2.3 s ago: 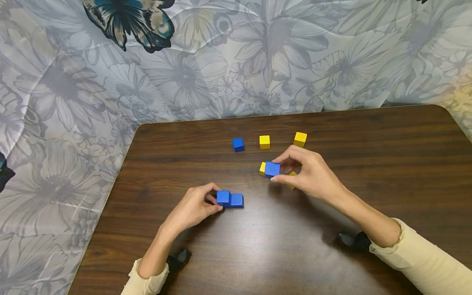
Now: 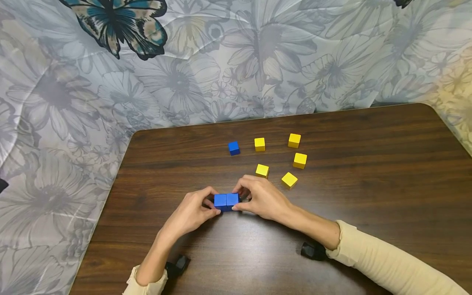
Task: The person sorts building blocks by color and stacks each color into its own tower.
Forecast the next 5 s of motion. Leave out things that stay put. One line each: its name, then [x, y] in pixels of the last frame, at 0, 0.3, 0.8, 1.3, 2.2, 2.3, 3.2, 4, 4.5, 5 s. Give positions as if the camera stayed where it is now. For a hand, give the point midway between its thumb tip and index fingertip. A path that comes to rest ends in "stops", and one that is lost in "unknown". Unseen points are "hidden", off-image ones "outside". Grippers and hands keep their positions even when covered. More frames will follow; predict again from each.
right hand: [239, 203] [240, 203] [239, 204] [239, 199] [246, 160] [247, 157] [241, 144] [241, 147] stops

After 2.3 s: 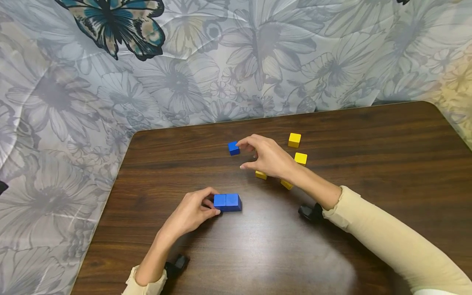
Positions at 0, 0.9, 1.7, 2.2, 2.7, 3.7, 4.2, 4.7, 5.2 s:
blue cube: [234, 148] [234, 148] [233, 147] [232, 150] [231, 150] [227, 162] [227, 174] [226, 185] [224, 194]
right hand: [246, 157] [241, 144] [241, 147] [241, 149] [240, 150] [236, 163] [236, 175] [235, 187] [233, 197]

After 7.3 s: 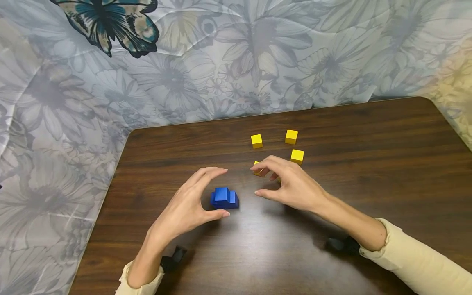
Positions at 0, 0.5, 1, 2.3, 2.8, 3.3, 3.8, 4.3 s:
yellow cube: [285, 177] [285, 177] [285, 177] [285, 177] [286, 176] [287, 177] [289, 181] [288, 191]
left hand: [235, 194] [252, 190] [275, 191] [294, 183] [290, 179] [292, 180] [294, 183] [293, 191]
right hand: [261, 184] [284, 176] [298, 174] [301, 175] [296, 180] [296, 179] [299, 184] [300, 192]

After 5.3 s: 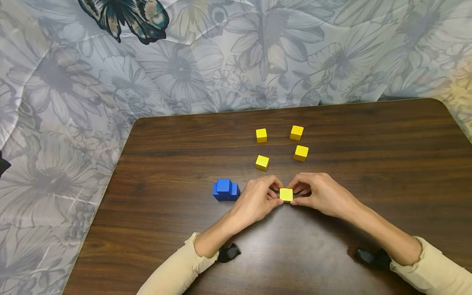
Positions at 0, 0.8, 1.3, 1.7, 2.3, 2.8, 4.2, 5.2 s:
yellow cube: [301, 152] [301, 152] [301, 152] [301, 152] [301, 152] [300, 153] [303, 176] [298, 192]
right hand: [296, 198] [295, 196] [300, 185] [307, 165] [309, 153] [309, 152] [311, 178] [306, 195]

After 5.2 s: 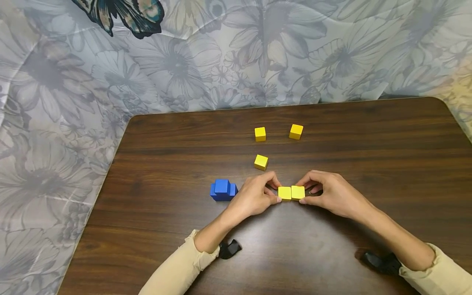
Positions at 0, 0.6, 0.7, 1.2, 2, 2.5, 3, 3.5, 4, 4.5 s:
right hand: [306, 196] [304, 196] [306, 197] [304, 197] [308, 178] [314, 153] [312, 134] [307, 127] [305, 129] [304, 131]

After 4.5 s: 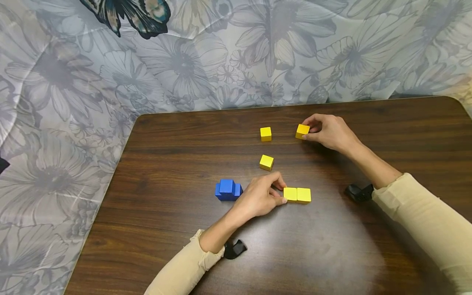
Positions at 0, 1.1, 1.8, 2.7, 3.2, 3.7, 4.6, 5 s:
yellow cube: [302, 132] [306, 142] [305, 167] [297, 185] [292, 191] stops
right hand: [311, 131] [315, 141] [314, 167] [306, 188] [300, 193] stops

